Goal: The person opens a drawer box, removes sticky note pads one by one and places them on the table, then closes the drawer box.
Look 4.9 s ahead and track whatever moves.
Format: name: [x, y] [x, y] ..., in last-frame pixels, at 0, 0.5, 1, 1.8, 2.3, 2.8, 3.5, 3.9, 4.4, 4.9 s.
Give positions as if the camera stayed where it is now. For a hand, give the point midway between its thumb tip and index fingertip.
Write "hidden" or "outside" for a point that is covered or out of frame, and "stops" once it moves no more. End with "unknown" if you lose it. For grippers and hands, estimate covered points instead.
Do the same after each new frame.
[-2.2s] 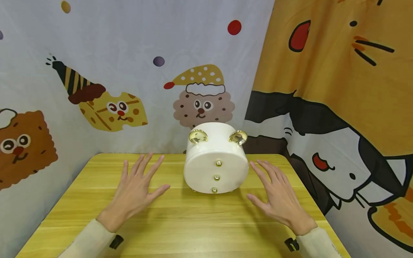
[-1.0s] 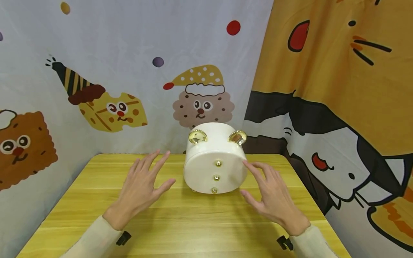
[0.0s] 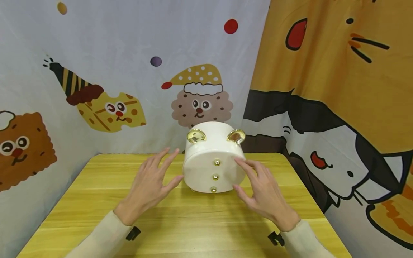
left hand: [180, 165] [183, 163] [186, 162] [193, 162] [198, 160] [201, 158] [202, 157] [202, 156] stops
right hand: [237, 173] [234, 171] [231, 170] [225, 170] [223, 169] [220, 169] [216, 168] stops

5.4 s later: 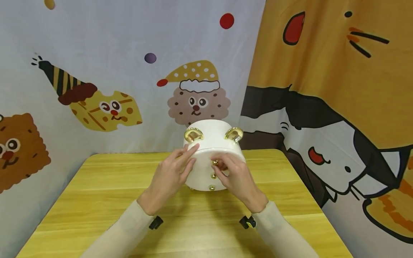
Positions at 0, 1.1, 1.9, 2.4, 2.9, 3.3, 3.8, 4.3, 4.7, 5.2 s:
white drawer with gold knob: [212, 158] [213, 161] [213, 162] [213, 163] [214, 165] [213, 166] [213, 167] [213, 170] [213, 172] [213, 174]
right hand: [213, 164] [214, 168] [215, 172] [215, 175] [215, 177] [215, 179] [214, 182] [215, 187] [216, 191] [217, 195]

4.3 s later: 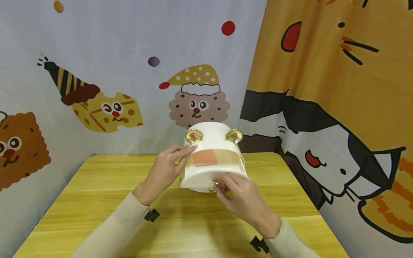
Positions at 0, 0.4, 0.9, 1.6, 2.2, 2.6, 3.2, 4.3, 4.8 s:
white drawer with gold knob: [214, 169] [214, 171] [215, 173] [216, 176] [216, 178] [217, 178] stops
right hand: [216, 186] [217, 190] [218, 194] [219, 199] [220, 203] [219, 206] [220, 210] [219, 212] [223, 210]

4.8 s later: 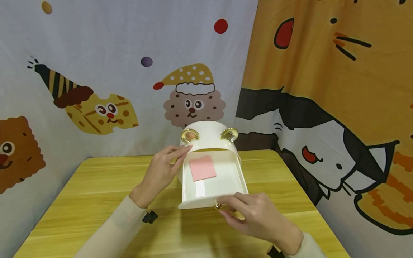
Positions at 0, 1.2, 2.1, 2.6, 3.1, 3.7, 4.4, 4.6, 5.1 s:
right hand: [220, 209] [227, 182] [213, 167] [207, 169] [202, 173] [201, 175] [203, 181] stops

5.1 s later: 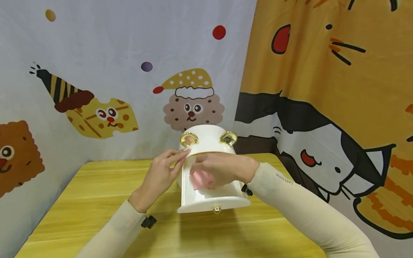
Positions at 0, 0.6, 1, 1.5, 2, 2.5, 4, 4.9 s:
pink sticky note pad: [203, 178] [203, 179] [204, 179] [205, 179] [206, 178] [206, 175] [211, 169] [218, 167]
right hand: [201, 182] [200, 182] [201, 182] [203, 182] [202, 183] [203, 180] [209, 175] [216, 173]

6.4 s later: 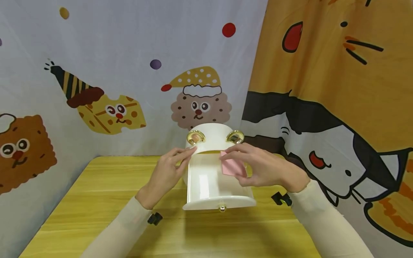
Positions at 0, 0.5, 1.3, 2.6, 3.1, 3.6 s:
pink sticky note pad: [233, 164] [235, 164] [242, 162] [255, 163] [259, 163] [263, 165]
right hand: [231, 171] [233, 169] [240, 167] [255, 168] [257, 168] [261, 168]

